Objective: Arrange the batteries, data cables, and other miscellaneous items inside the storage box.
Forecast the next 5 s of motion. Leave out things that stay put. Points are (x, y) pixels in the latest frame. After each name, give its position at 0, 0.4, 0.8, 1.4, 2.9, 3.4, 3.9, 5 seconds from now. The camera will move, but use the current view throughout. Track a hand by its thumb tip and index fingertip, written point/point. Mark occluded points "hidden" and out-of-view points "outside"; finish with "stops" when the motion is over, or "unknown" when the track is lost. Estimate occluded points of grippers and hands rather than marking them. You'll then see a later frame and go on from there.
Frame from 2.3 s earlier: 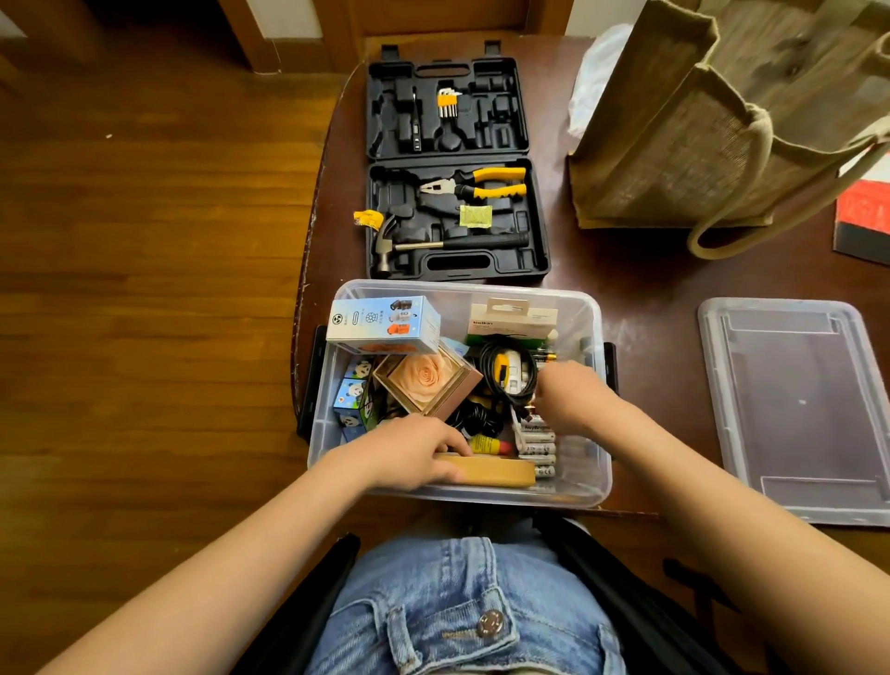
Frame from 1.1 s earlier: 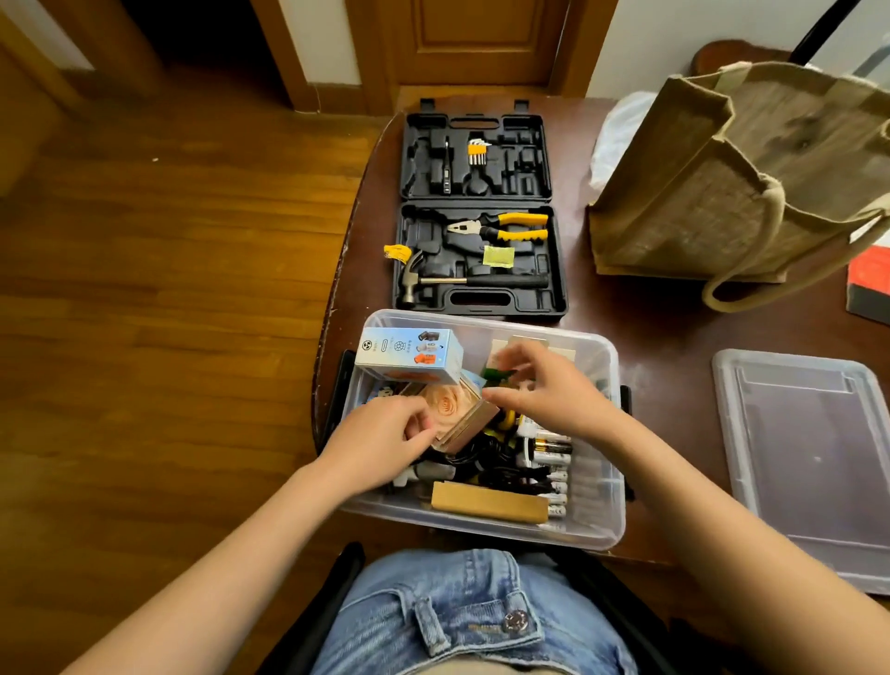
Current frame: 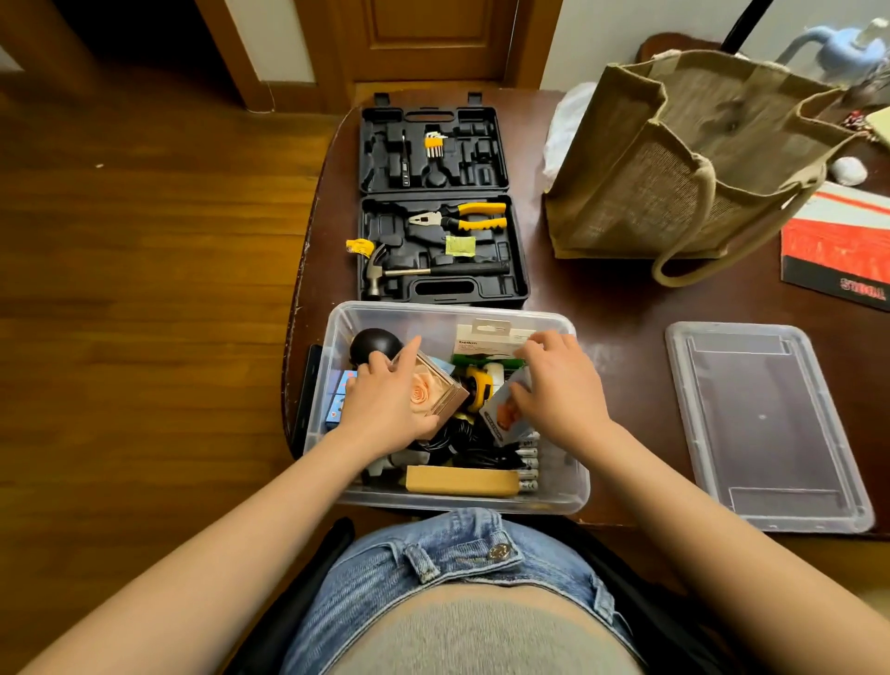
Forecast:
light blue carton: (509, 409) (480, 406) stops
clear box with pink rose: (428, 394) (432, 380) (400, 365) (313, 333) (314, 334) (346, 343) (359, 356) (368, 361)
panda puzzle cube: (342, 399) (342, 399) (342, 399) (340, 413) (470, 374) stops
coiled black cable: hidden hidden hidden hidden (362, 445) (490, 344) (525, 410) (525, 410)
white plug-in device: (400, 458) (400, 458) (400, 458) hidden (363, 443) (476, 337) hidden (499, 384)
left hand: (439, 415)/(413, 332) (439, 382)/(406, 321) (397, 333)/(406, 329) (289, 322)/(314, 312) (292, 327)/(306, 314) (329, 333)/(335, 317) (348, 345)/(351, 328) (368, 347)/(345, 317)
right hand: (514, 371)/(517, 350) (451, 339)/(461, 347) (413, 330)/(399, 346) (331, 448)/(343, 372) (390, 450)/(382, 418) (494, 367)/(497, 346) (473, 372)/(474, 322) (412, 442)/(394, 450)

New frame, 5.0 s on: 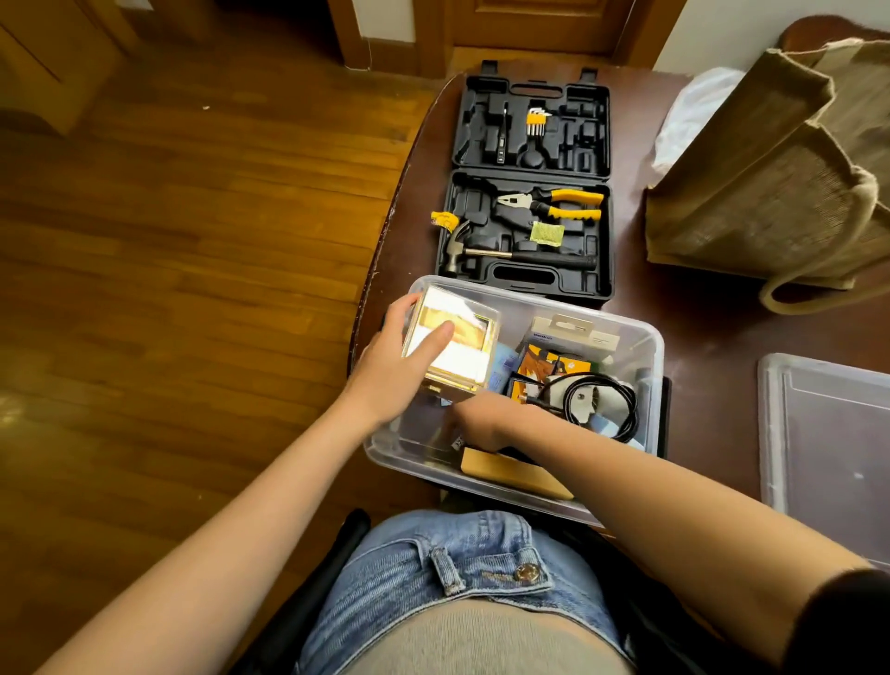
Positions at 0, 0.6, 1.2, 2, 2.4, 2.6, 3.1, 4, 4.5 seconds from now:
clear box with pink rose: (451, 341) (444, 343) (466, 415) (438, 434) (438, 431) (439, 429) (446, 434) stops
panda puzzle cube: (549, 376) (549, 376) (549, 376) (549, 376) (549, 376) (549, 376) (549, 376) (547, 373) (519, 346)
coiled black cable: (595, 406) (595, 406) (595, 406) (595, 406) (595, 406) (595, 406) (595, 406) (592, 420) (479, 399)
white plug-in device: (584, 401) (584, 401) (584, 401) (584, 401) (584, 401) (584, 401) (584, 401) (608, 396) (572, 366)
left hand: (451, 327)/(430, 291) (441, 327)/(428, 300) (471, 386)/(456, 351) (431, 417)/(433, 410) (419, 422)/(434, 408) (421, 423)/(437, 402) (504, 370)/(509, 365) (527, 372)/(518, 358) (482, 340)/(483, 321)
right hand: (469, 425)/(448, 428) (460, 402)/(448, 387) (468, 374)/(485, 403) (454, 407)/(469, 414) (459, 416)/(469, 403) (457, 417)/(466, 400) (550, 341)/(540, 342) (594, 400)/(610, 412) (514, 384)/(509, 384)

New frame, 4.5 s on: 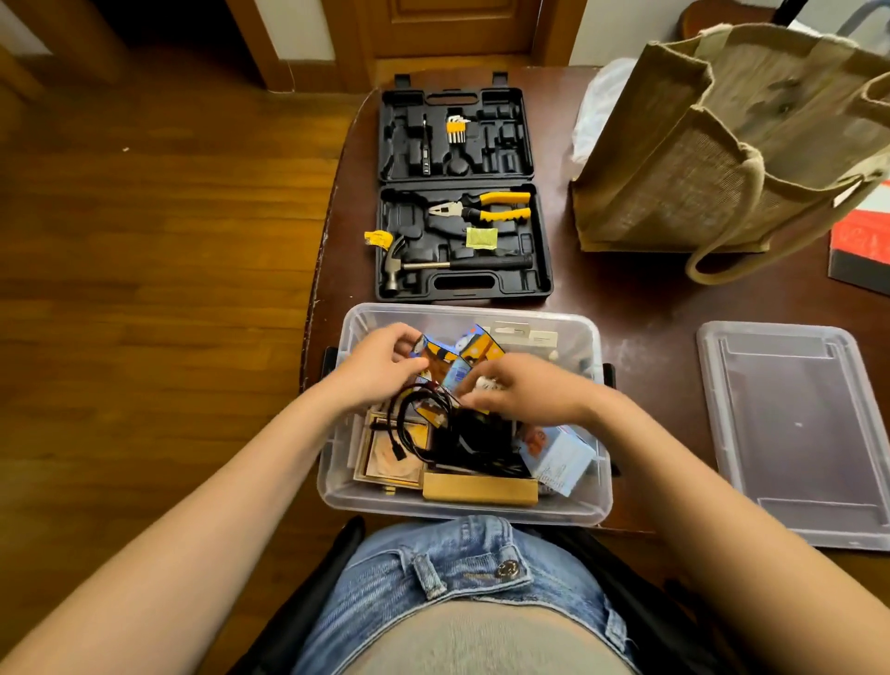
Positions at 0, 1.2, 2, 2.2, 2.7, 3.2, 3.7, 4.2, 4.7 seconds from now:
light blue carton: (556, 457) (556, 457) (556, 457) (563, 464) (558, 460) (482, 392) (470, 389) stops
panda puzzle cube: (455, 362) (445, 381) stops
white plug-in device: (487, 385) (486, 393) (398, 462) stops
left hand: (425, 357)/(425, 338) (396, 328)/(409, 300) (508, 387)/(518, 389) (585, 421)/(560, 410) (585, 430)/(560, 419) (470, 358)/(478, 348) (451, 357)/(465, 359) (445, 354)/(458, 352) (447, 355)/(466, 362)
right hand: (459, 398)/(457, 398) (456, 373)/(494, 381) (540, 363)/(543, 382) (553, 380)/(538, 374) (550, 369)/(534, 357) (552, 387)/(562, 396) (545, 434)/(541, 435) (545, 428)/(535, 426) (542, 436)/(536, 435)

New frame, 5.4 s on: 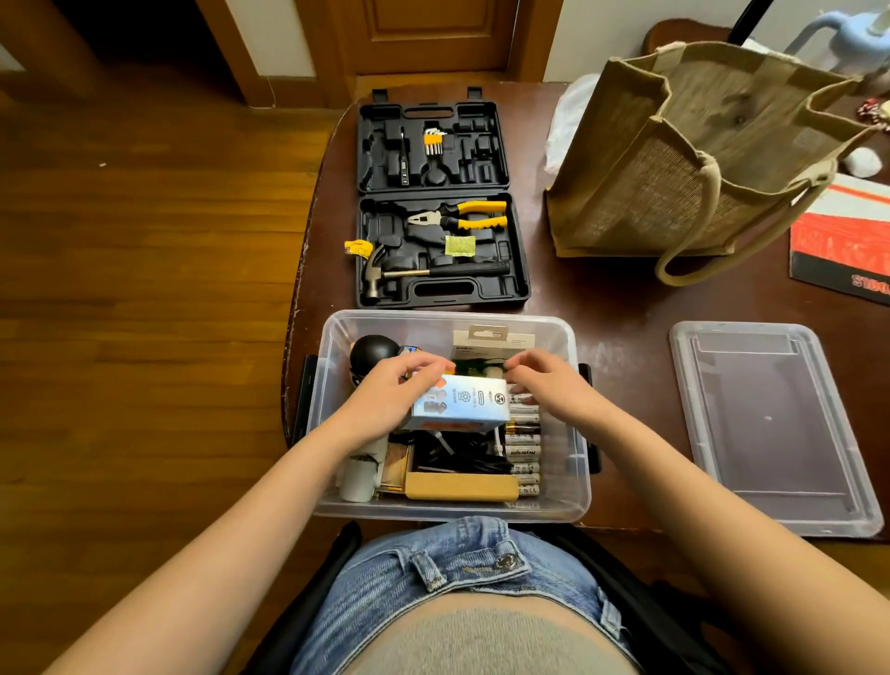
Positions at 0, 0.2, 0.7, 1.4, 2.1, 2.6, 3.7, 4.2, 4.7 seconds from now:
light blue carton: (460, 402) (437, 433) (427, 456) (428, 458) (458, 407) stops
panda puzzle cube: (414, 355) (414, 355) (414, 355) (414, 355) (414, 355) (413, 378) (485, 371) (515, 354) (516, 408)
coiled black cable: (395, 404) (395, 404) (395, 404) (395, 404) (395, 404) (395, 404) (445, 400) (504, 408) (504, 408)
small white gadget with loop strap: (494, 393) (494, 393) (494, 393) (492, 395) (451, 415) (368, 381) (373, 393) (388, 392) (429, 350)
left hand: (438, 361)/(457, 365) (433, 393)/(446, 405) (435, 437)/(441, 418) (434, 437)/(440, 417) (470, 444)/(474, 367) (388, 410)/(381, 403) (413, 417)/(383, 398) (404, 420)/(388, 390) (446, 373)/(432, 359)
right hand: (508, 369)/(501, 370) (518, 393)/(516, 407) (493, 443)/(505, 435) (500, 400)/(517, 418) (486, 399)/(495, 417) (426, 315)/(427, 351) (460, 385)/(497, 359) (497, 356)/(528, 340) (510, 347)/(493, 375)

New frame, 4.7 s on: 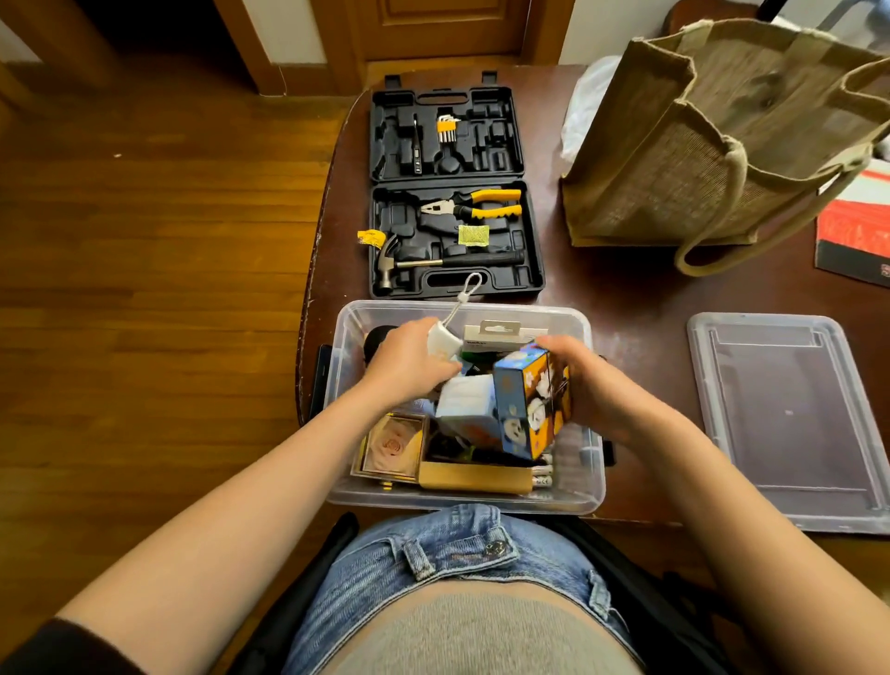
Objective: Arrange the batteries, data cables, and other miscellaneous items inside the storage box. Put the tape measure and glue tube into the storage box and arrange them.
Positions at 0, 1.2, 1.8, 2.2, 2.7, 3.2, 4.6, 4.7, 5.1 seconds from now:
light blue carton: (469, 408) (469, 408) (469, 408) (469, 408) (469, 408) (481, 405) (494, 411) stops
panda puzzle cube: (533, 401) (388, 421) (380, 437) (382, 454) (380, 446) stops
small white gadget with loop strap: (444, 341) (401, 397) (401, 397) (401, 397) (401, 397) (401, 397) (401, 397) (401, 397) (414, 400)
black-haired cartoon boy doll: (378, 341) (378, 341) (378, 341) (378, 341) (378, 341) (400, 349) (534, 397) (546, 408) (534, 421)
left hand: (460, 364)/(446, 350) (399, 416)/(417, 377) (387, 408)/(419, 394) (381, 416)/(409, 405) (398, 395)/(407, 390) (417, 372)/(411, 327) (521, 376)/(529, 346) (522, 391)/(536, 365) (401, 392)/(407, 372)
right hand: (525, 338)/(508, 366) (430, 415)/(424, 418) (428, 429)/(420, 426) (432, 419)/(420, 420) (441, 402)/(425, 407) (484, 358)/(466, 364) (512, 370)/(511, 334) (517, 372)/(515, 358) (474, 333)/(457, 336)

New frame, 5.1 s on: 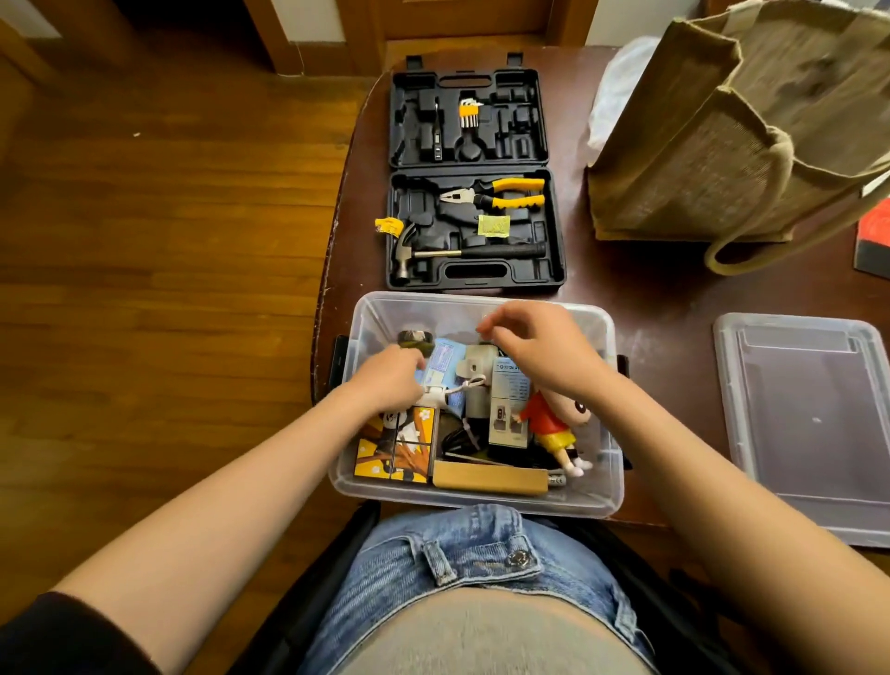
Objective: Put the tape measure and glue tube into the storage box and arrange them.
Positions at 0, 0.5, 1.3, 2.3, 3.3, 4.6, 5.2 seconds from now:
small white gadget with loop strap: (431, 397) (430, 391) (429, 383) (512, 456) (472, 441) stops
light blue wipe packet: (444, 366) (444, 366) (444, 366) (444, 366) (434, 392) (454, 378) (453, 368)
light blue wipe packet: (419, 374) (419, 374) (419, 374) (419, 374) hidden (417, 363) (415, 341)
left hand: (416, 385)/(422, 365) (439, 401)/(420, 377) (411, 389)/(412, 385) (499, 439)/(513, 436) (415, 374)/(416, 361) (414, 385)/(406, 378) (430, 355)/(444, 351)
right hand: (494, 329)/(476, 332) (439, 352)/(434, 350) (423, 359)/(418, 327) (541, 334)/(550, 339) (435, 372)/(417, 345) (478, 365)/(464, 364) (478, 357)/(460, 356)

